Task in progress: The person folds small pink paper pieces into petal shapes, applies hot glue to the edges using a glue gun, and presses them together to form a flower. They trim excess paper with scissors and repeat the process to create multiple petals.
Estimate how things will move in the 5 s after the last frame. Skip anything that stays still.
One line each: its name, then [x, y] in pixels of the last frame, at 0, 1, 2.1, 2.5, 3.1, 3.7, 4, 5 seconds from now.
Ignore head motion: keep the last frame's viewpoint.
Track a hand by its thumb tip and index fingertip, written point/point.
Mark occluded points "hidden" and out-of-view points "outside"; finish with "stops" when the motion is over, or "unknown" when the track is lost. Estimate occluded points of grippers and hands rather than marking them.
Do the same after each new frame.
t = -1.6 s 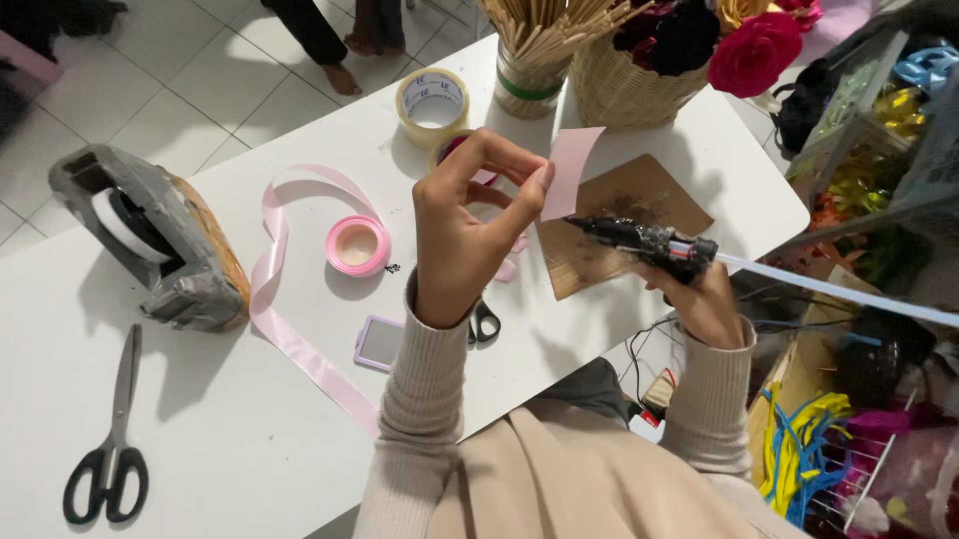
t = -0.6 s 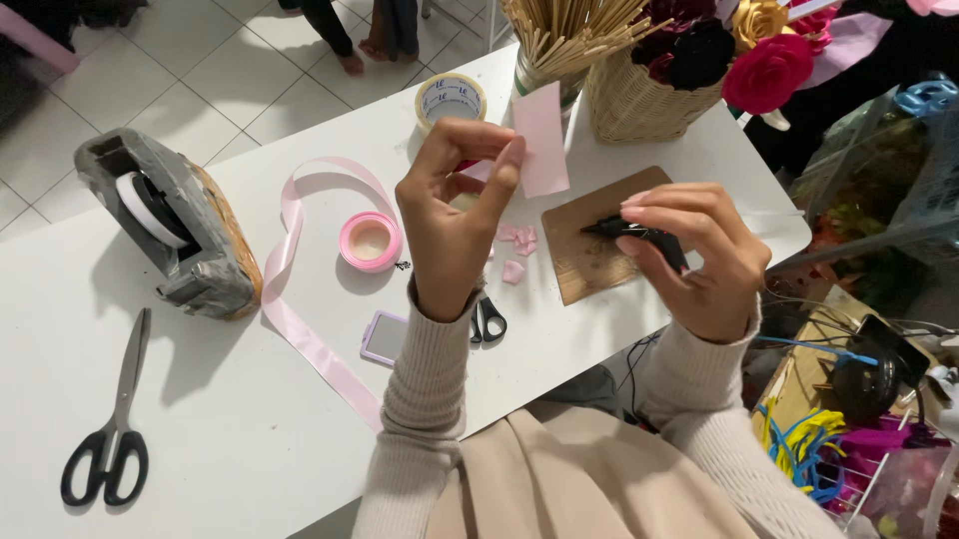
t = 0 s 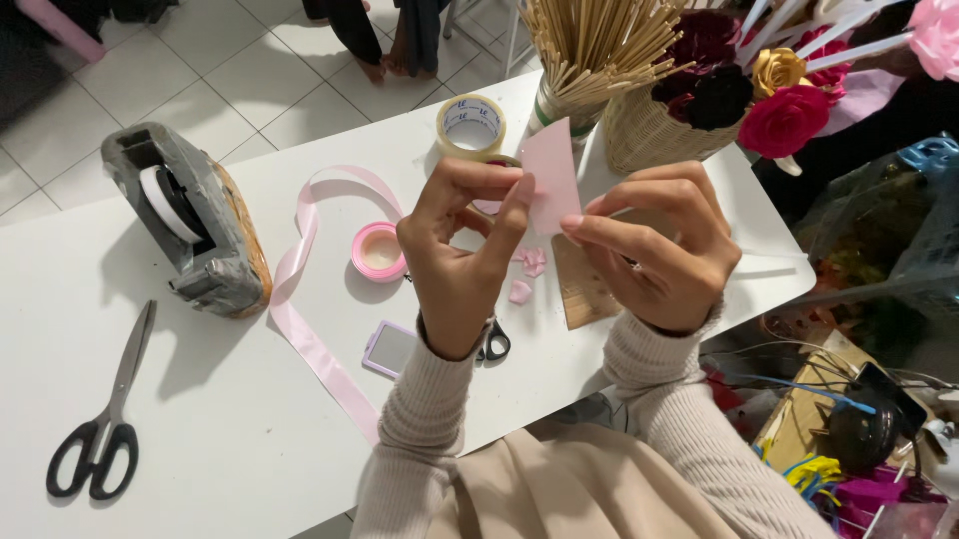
small pink ribbon piece: [550, 177] [554, 155] [552, 162] [542, 156] [545, 153] [570, 149] [568, 162] [611, 230]
left hand: [525, 184]/[513, 188] [548, 183]/[521, 186] [574, 172]/[554, 157] [570, 173]/[547, 167] [576, 175]/[559, 164] [577, 181]/[568, 176] [560, 170]/[553, 176] [600, 232]/[607, 215]
right hand: [576, 224]/[574, 220] [598, 180]/[608, 176] [599, 182]/[600, 168] [585, 174]/[594, 171] [589, 177]/[599, 176] [612, 175]/[621, 177] [604, 233]/[611, 171] [627, 196]/[626, 206]

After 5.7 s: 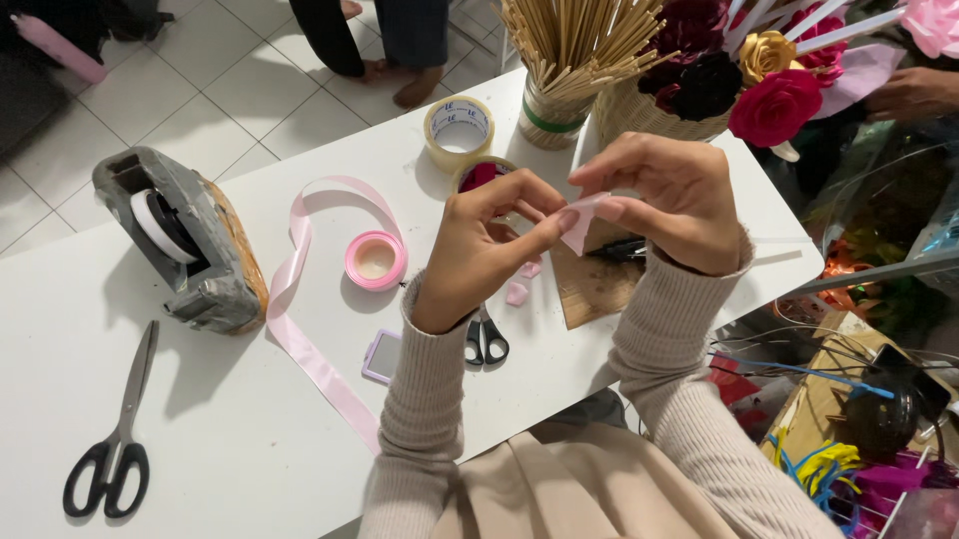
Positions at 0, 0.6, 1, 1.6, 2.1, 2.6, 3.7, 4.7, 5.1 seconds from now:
small pink ribbon piece: [580, 220] [581, 225] [571, 203] [565, 201] [584, 210] [586, 191] [547, 197] [553, 189] [559, 184]
left hand: [573, 222]/[569, 213] [575, 217]/[573, 207] [567, 196]/[561, 183] [570, 177]/[557, 167] [580, 186]/[587, 194] [578, 193]/[574, 187] [536, 187]/[524, 183] [546, 179]/[530, 172] [561, 179]/[542, 169]
right hand: [594, 205]/[581, 181] [594, 187]/[590, 187] [579, 190]/[581, 179] [569, 182]/[570, 190] [580, 192]/[585, 201] [591, 177]/[596, 182] [709, 110]/[674, 147] [610, 171]/[576, 172] [577, 192]/[575, 189]

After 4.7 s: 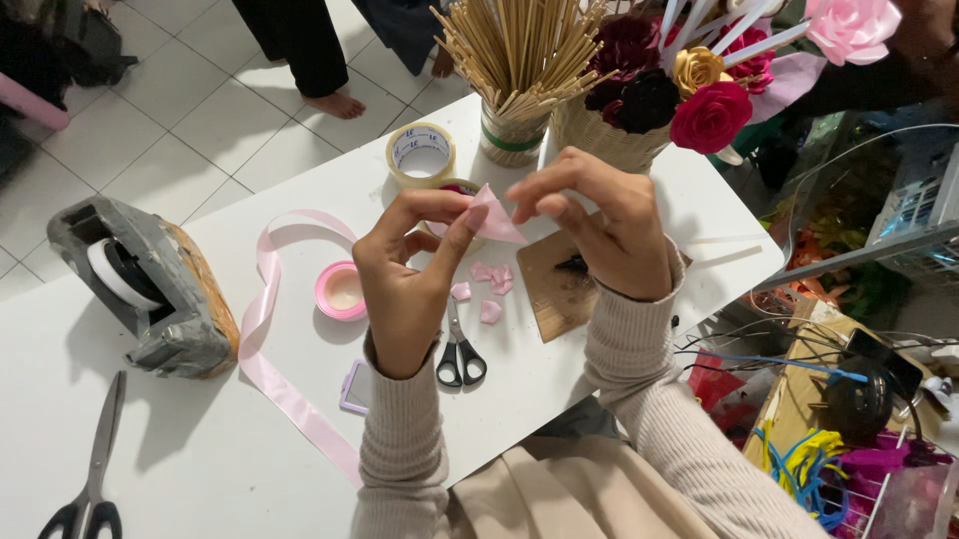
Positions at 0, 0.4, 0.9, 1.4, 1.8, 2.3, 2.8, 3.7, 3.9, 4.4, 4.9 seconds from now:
small pink ribbon piece: [493, 217] [497, 213] [488, 202] [377, 175] [440, 184] [540, 205] [496, 210] [594, 272] [621, 283] [626, 291] [623, 276]
left hand: [485, 208]/[470, 202] [499, 207]/[481, 199] [493, 205]/[484, 202] [382, 176]/[379, 194] [445, 182]/[434, 196] [542, 205]/[537, 213] [502, 211]/[496, 214] [579, 273]/[586, 266] [606, 284]/[608, 277] [616, 295]/[611, 289] [617, 285]/[620, 278]
right hand: [537, 200]/[509, 201] [514, 219]/[513, 216] [534, 187]/[532, 193] [910, 121]/[866, 153] outside [815, 326]/[827, 337] [718, 414]/[713, 394] [600, 317]/[602, 275] [606, 306]/[611, 289] [613, 302]/[618, 300] [616, 304]/[624, 302]

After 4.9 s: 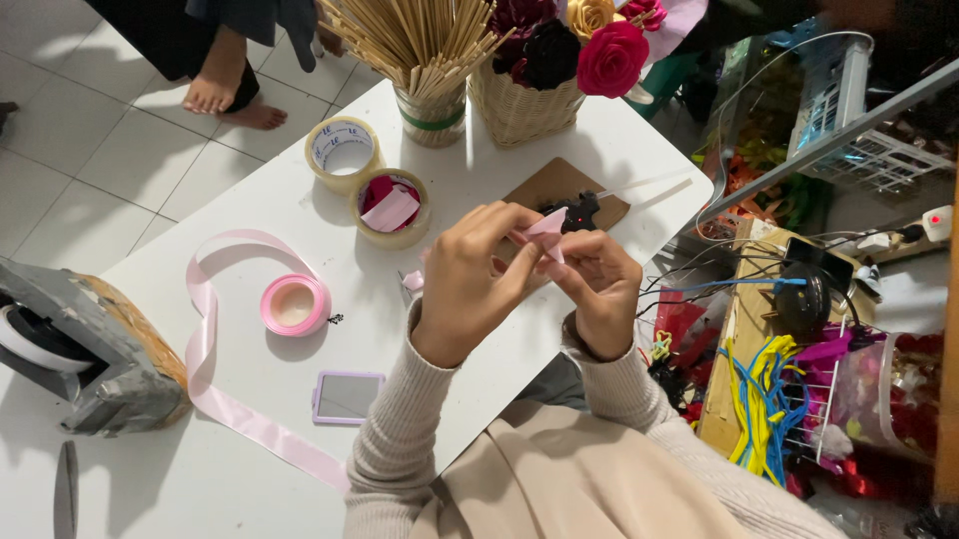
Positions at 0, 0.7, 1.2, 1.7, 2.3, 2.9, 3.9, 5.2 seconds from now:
small pink ribbon piece: [548, 232] [565, 207] [577, 196] [537, 255] [480, 236] [487, 246] [503, 242] [490, 226]
black hot glue gun: [577, 211] [577, 211] [577, 211] [577, 211] [567, 219] [587, 227] [627, 276] [608, 297]
left hand: [542, 242]/[543, 234] [452, 216]/[460, 196] [294, 278]/[258, 206] [528, 257]/[523, 245] [472, 232]/[471, 217] [487, 226]/[484, 214] [511, 234]/[504, 232] [492, 221]/[486, 219]
right hand: [549, 260]/[557, 257] [570, 236]/[570, 244] [585, 223]/[583, 228] [544, 273]/[542, 266] [578, 243]/[595, 227] [581, 252]/[599, 223] [596, 286]/[608, 287] [584, 306]/[608, 329]

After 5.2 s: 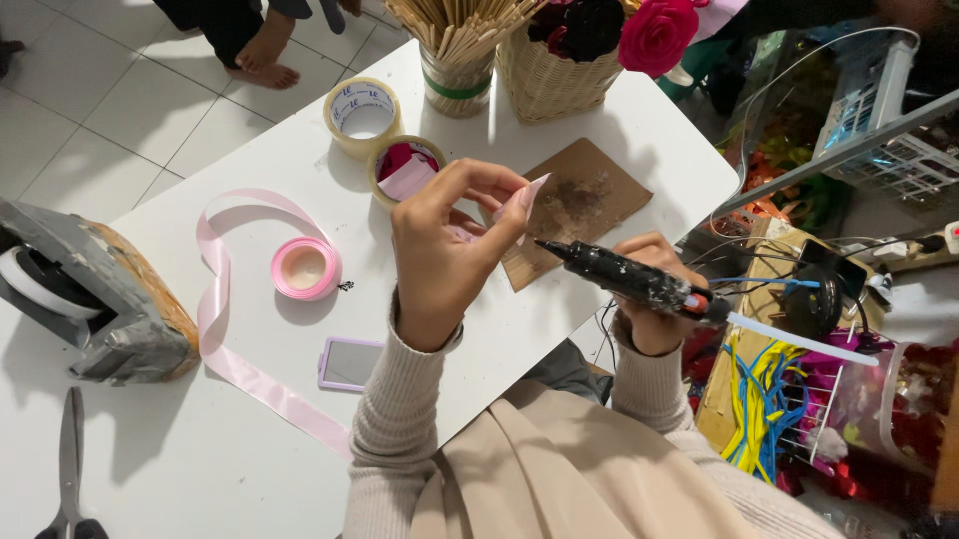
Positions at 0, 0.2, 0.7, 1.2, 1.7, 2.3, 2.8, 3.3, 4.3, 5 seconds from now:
small pink ribbon piece: [529, 196] [527, 198] [519, 203] [503, 198] [468, 178] [504, 210] [562, 257] [561, 251] [584, 240] [576, 236]
black hot glue gun: [637, 281] [625, 282] [622, 284] [627, 263] [591, 206] [591, 204] [601, 218] stops
left hand: [532, 191]/[525, 188] [531, 193]/[522, 186] [523, 192]/[515, 184] [498, 177]/[492, 169] [458, 151]/[453, 149] [493, 181]/[487, 179] [561, 233]/[561, 225] [558, 232]/[560, 221] [584, 271]/[570, 227] [570, 260]/[554, 209]
right hand: [611, 288]/[632, 314] [601, 289]/[619, 307] [599, 289]/[609, 298] [603, 267]/[616, 271] [580, 231]/[604, 234] [614, 210]/[626, 201] [597, 279]/[614, 281] [563, 272]/[566, 278] [599, 252]/[612, 261] [587, 251]/[597, 253]

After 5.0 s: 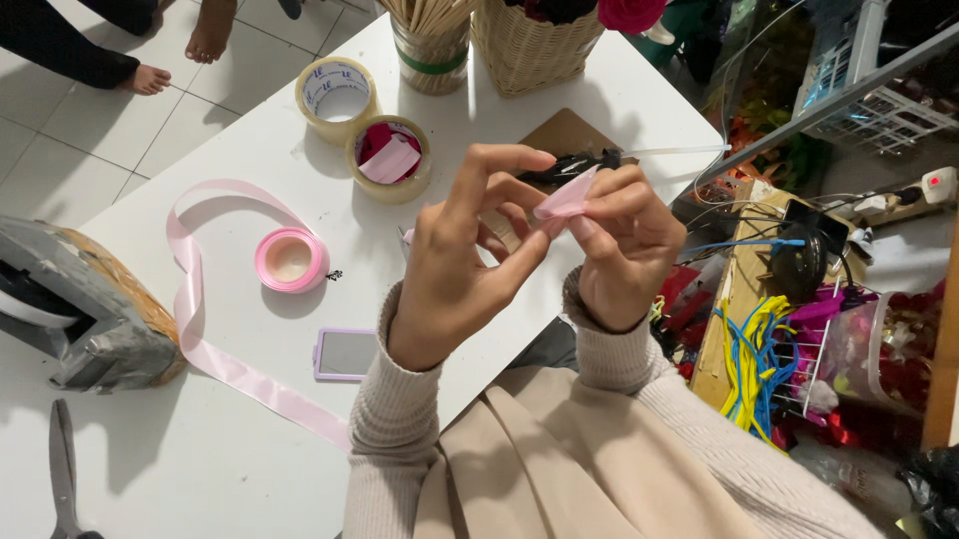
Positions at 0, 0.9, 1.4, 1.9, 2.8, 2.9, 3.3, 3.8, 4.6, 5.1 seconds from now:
small pink ribbon piece: [566, 199] [583, 198] [574, 200] [523, 180] [505, 189] [506, 186] [437, 161] [433, 140] [469, 164] [461, 156]
left hand: [562, 224]/[542, 170] [565, 218]/[559, 218] [546, 212]/[543, 208] [505, 201]/[495, 204] [488, 213]/[479, 215] [486, 218]/[477, 218] [432, 194]/[424, 195] [425, 168]/[420, 166] [466, 191]/[468, 175] [446, 178]/[457, 159]
right hand: [578, 215]/[588, 216] [585, 218]/[582, 214] [571, 207]/[569, 203] [607, 184]/[593, 141] [572, 152]/[591, 154] [559, 150]/[581, 148] [482, 185]/[467, 148] [461, 133]/[452, 119] [503, 154]/[499, 150] [481, 152]/[485, 154]

